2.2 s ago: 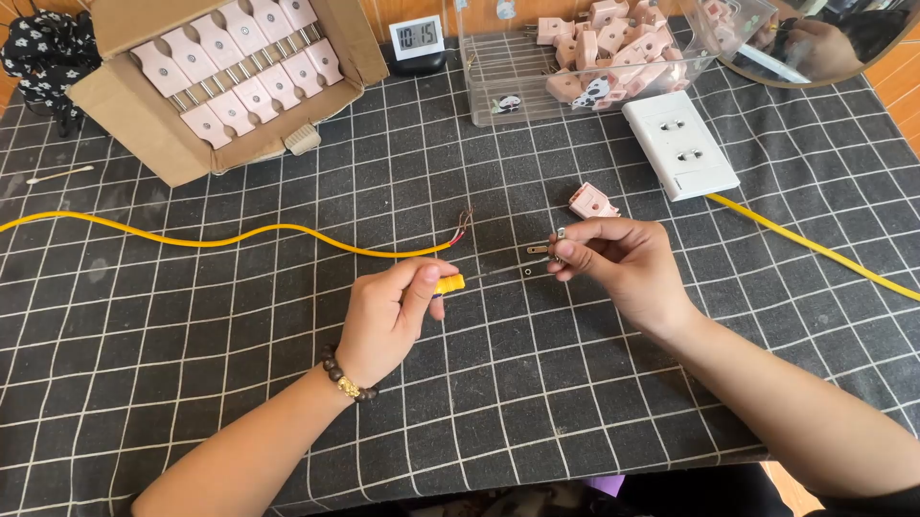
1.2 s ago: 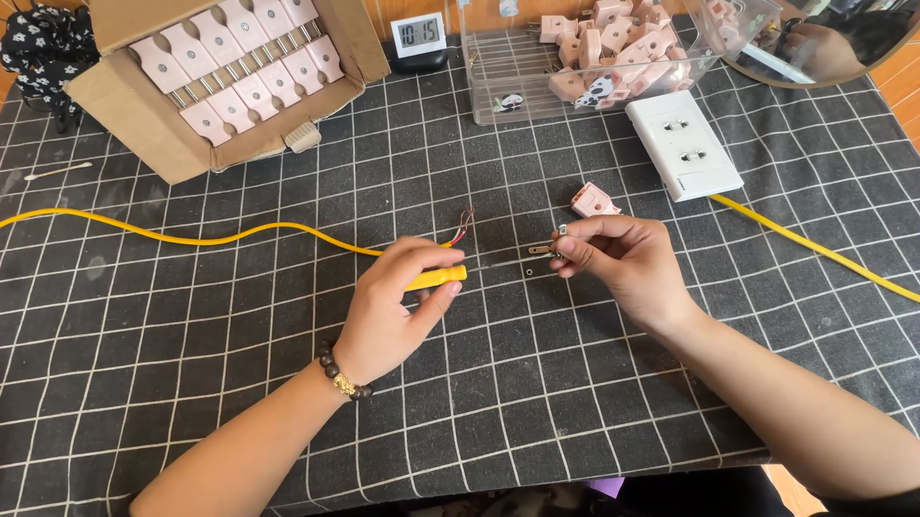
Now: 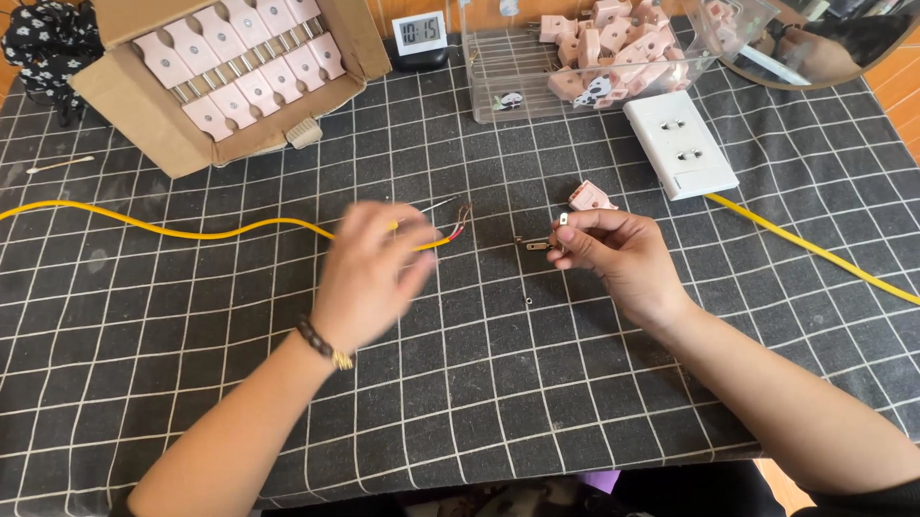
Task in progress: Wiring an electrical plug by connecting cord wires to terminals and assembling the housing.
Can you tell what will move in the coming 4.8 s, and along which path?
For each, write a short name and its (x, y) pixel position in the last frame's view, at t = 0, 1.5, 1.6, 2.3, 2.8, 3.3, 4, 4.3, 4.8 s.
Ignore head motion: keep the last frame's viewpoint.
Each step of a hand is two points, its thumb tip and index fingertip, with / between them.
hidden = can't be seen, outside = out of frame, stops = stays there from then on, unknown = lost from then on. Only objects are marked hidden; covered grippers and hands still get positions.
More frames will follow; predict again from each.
metal plug prong with terminal screw: (562, 228) (585, 202) (589, 199) hidden hidden (549, 242) (530, 276) stops
left hand: (428, 251)/(434, 234) (504, 313)/(508, 310) (504, 315)/(507, 310) (476, 260)/(479, 250) (491, 281)/(486, 268) (496, 271)/(506, 262) (511, 284)/(523, 274) (510, 284)/(523, 278) (513, 290)/(518, 270)
right hand: (561, 229)/(557, 225) (582, 205)/(579, 203) (585, 200)/(581, 199) (526, 299)/(522, 298) (552, 250)/(545, 248) (546, 251)/(543, 247) (528, 288)/(526, 274) stops

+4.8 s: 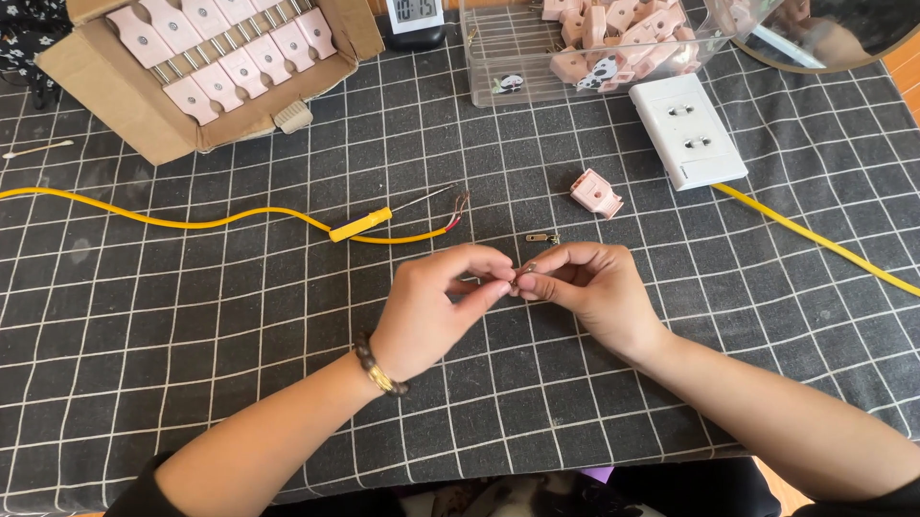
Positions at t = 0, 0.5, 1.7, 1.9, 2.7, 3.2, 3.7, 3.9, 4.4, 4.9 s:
yellow-handled screwdriver: (381, 215) (381, 215) (381, 215) (381, 215) (391, 200) (439, 201) (444, 239) (444, 238) (456, 239) (454, 248)
metal plug prong with terminal screw: (523, 273) (521, 272) (526, 274) (527, 272) (564, 218) stops
left hand: (506, 288)/(512, 268) (506, 287)/(510, 266) (510, 288)/(522, 273) (510, 286)/(523, 289) (384, 212)/(404, 188) (439, 224)/(437, 204) (436, 224)/(447, 230) (435, 219)/(447, 233) (454, 241)/(463, 208) (442, 225)/(439, 256)
right hand: (518, 284)/(521, 272) (517, 283)/(520, 273) (522, 279)/(515, 275) (524, 277)/(515, 276) (566, 218)/(557, 221) (566, 216)/(562, 217) (561, 223)/(558, 222) (558, 225)/(556, 224) (565, 217)/(564, 216) (563, 221)/(564, 220)

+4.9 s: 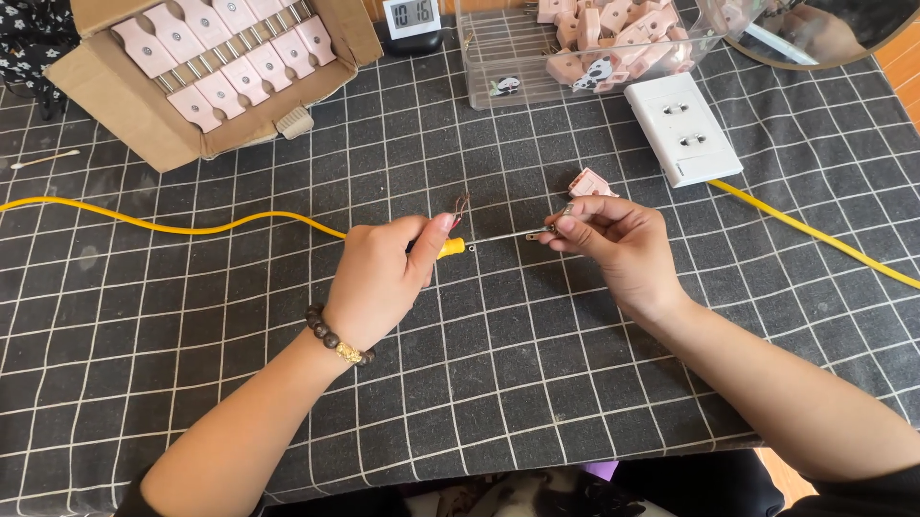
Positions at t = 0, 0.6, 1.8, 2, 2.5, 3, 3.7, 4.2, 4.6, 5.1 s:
yellow-handled screwdriver: (453, 246) (455, 240) (464, 238) (464, 245) (459, 243) (464, 239) (464, 238) (486, 294) stops
yellow cord with stripped wire ends: (227, 227) (227, 227) (227, 227) (227, 227) (227, 227) (227, 227) (227, 227) (227, 227) (240, 247) (265, 252)
metal plug prong with terminal screw: (561, 217) (557, 224) (568, 213) (569, 212) (565, 211) (564, 216) (570, 208) (575, 200) (556, 216) (549, 231)
left hand: (441, 224)/(439, 255) (448, 221)/(457, 233) (450, 249)/(473, 251) (465, 251)/(477, 233) (445, 229)/(449, 248) (468, 247)/(478, 232) (459, 242)/(476, 241) (452, 244)/(452, 233) (448, 236)/(452, 226) (488, 281)/(502, 276)
right hand: (559, 218)/(561, 217) (554, 227)/(556, 226) (566, 215)/(565, 216) (569, 211)/(568, 212) (565, 212)/(563, 214) (563, 215)/(561, 218) (567, 209)/(566, 209) (577, 197)/(573, 198) (556, 217)/(554, 214) (552, 232)/(544, 234)

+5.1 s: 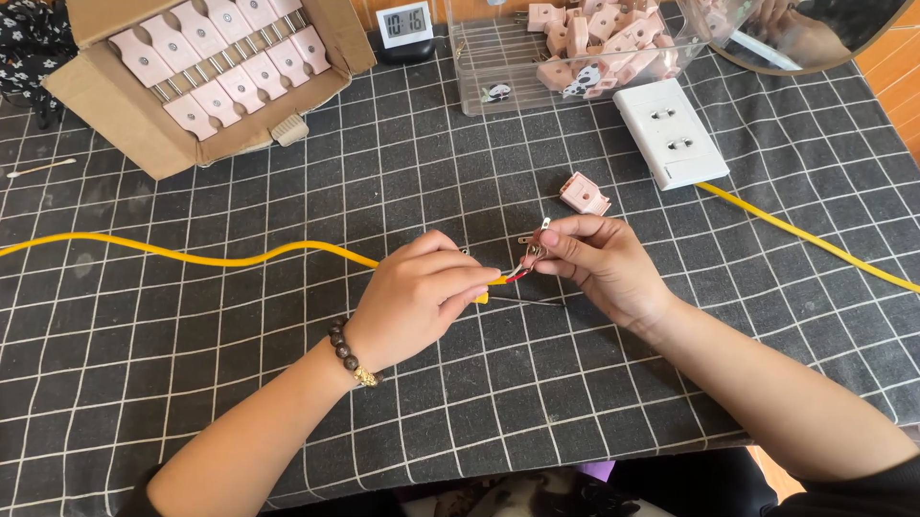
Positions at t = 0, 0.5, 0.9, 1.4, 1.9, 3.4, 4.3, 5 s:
yellow-handled screwdriver: (480, 297) (480, 297) (480, 297) (488, 303) (495, 308) (454, 246) (454, 247) (433, 305)
yellow cord with stripped wire ends: (262, 257) (267, 260) (268, 260) (278, 273) stops
metal plug prong with terminal screw: (542, 234) (537, 245) (535, 247) (534, 248) (554, 215) (544, 225) stops
left hand: (482, 284)/(496, 279) (483, 291)/(496, 289) (483, 291)/(492, 289) (490, 300)/(495, 300) (494, 316)/(478, 296) (444, 249)/(452, 250) (444, 258)/(467, 252) (470, 293)/(466, 283)
right hand: (545, 235)/(538, 237) (539, 244)/(532, 239) (538, 253)/(531, 243) (534, 250)/(524, 250) (558, 212)/(549, 212) (546, 222)/(539, 222) stops

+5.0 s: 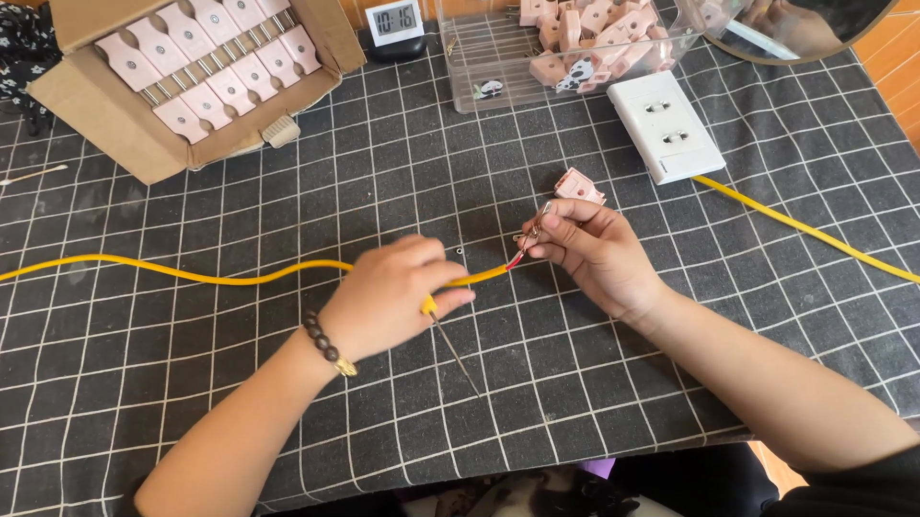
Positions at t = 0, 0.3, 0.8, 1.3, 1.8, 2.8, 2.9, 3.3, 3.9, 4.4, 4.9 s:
yellow-handled screwdriver: (428, 304) (430, 296) (436, 305) (425, 293) (428, 292) (436, 300) (436, 300) (434, 297) (433, 288) (436, 237) (431, 246)
yellow cord with stripped wire ends: (273, 276) (271, 275) (274, 272) (264, 258) (266, 256) (278, 264) (277, 264) (278, 264) (268, 259) stops
metal plug prong with terminal screw: (540, 218) (516, 194) (524, 210) (524, 218) (517, 204) (524, 211) (522, 210) (523, 210) (520, 204) stops
metal plug prong with terminal screw: (522, 237) (522, 237) (524, 235) (527, 234) (529, 233) (536, 227) (535, 227) (537, 227) (540, 228) stops
left hand: (466, 292)/(462, 281) (461, 277)/(459, 269) (464, 287)/(462, 277) (455, 277)/(455, 269) (456, 275)/(453, 265) (463, 287)/(463, 276) (463, 286)/(465, 276) (463, 283)/(464, 276) (458, 279)/(456, 267) (429, 244)/(436, 225) (421, 238)/(424, 245)
right hand: (547, 215)/(537, 219) (556, 199)/(550, 196) (535, 225)/(526, 226) (530, 245)/(525, 253) (536, 242)/(534, 227) (536, 230)/(532, 228) (537, 228)/(529, 224) stops

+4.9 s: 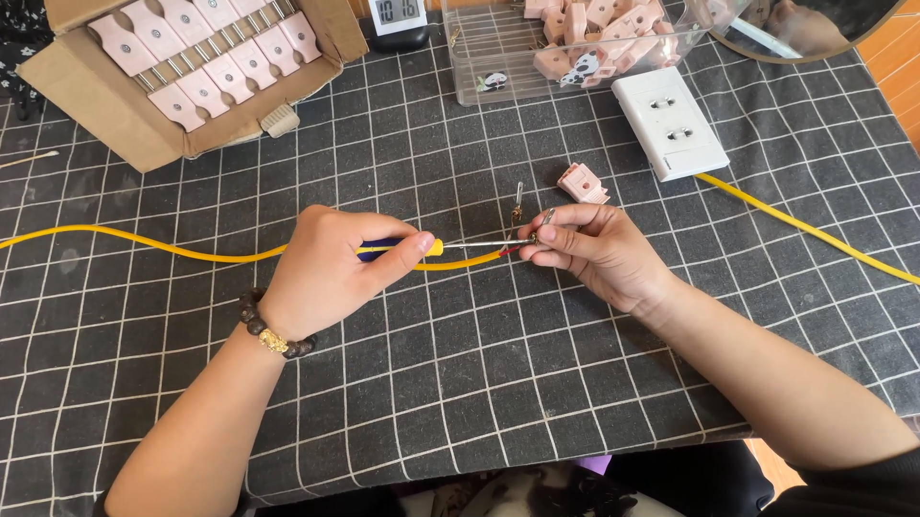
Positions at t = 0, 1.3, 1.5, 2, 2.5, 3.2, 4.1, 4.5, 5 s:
yellow-handled screwdriver: (431, 247) (440, 247) (441, 248) (446, 251) (391, 215) (380, 218) stops
yellow cord with stripped wire ends: (262, 256) (261, 257) (260, 258) (261, 258) (253, 256) (261, 267) (253, 287) (245, 305) (251, 309)
metal plug prong with terminal screw: (517, 201) (517, 209) (517, 210) (521, 213) (516, 212) (513, 220) (519, 202) (519, 226) (525, 226)
metal plug prong with terminal screw: (545, 224) (538, 230) (537, 230) (539, 230) (532, 226) (511, 229) (517, 218) (515, 229) (520, 236)
pink plug housing half: (581, 184) (581, 184) (581, 184) (581, 184) (581, 184) (581, 184) (539, 224) (520, 241) (521, 244)
left hand: (421, 238)/(424, 245) (437, 254)/(450, 248) (432, 251)/(443, 240) (438, 259)/(453, 252) (389, 223)/(396, 204) (469, 283)/(480, 274) (473, 284)/(495, 263) (468, 288)/(494, 268) (467, 295)/(492, 271)
right hand: (545, 230)/(533, 222) (536, 236)/(528, 228) (536, 236)/(528, 227) (539, 235)/(529, 228) (534, 231)/(519, 221) (571, 198)/(593, 161) (540, 233)/(517, 217) (518, 262)/(501, 220) (515, 254)/(504, 227)

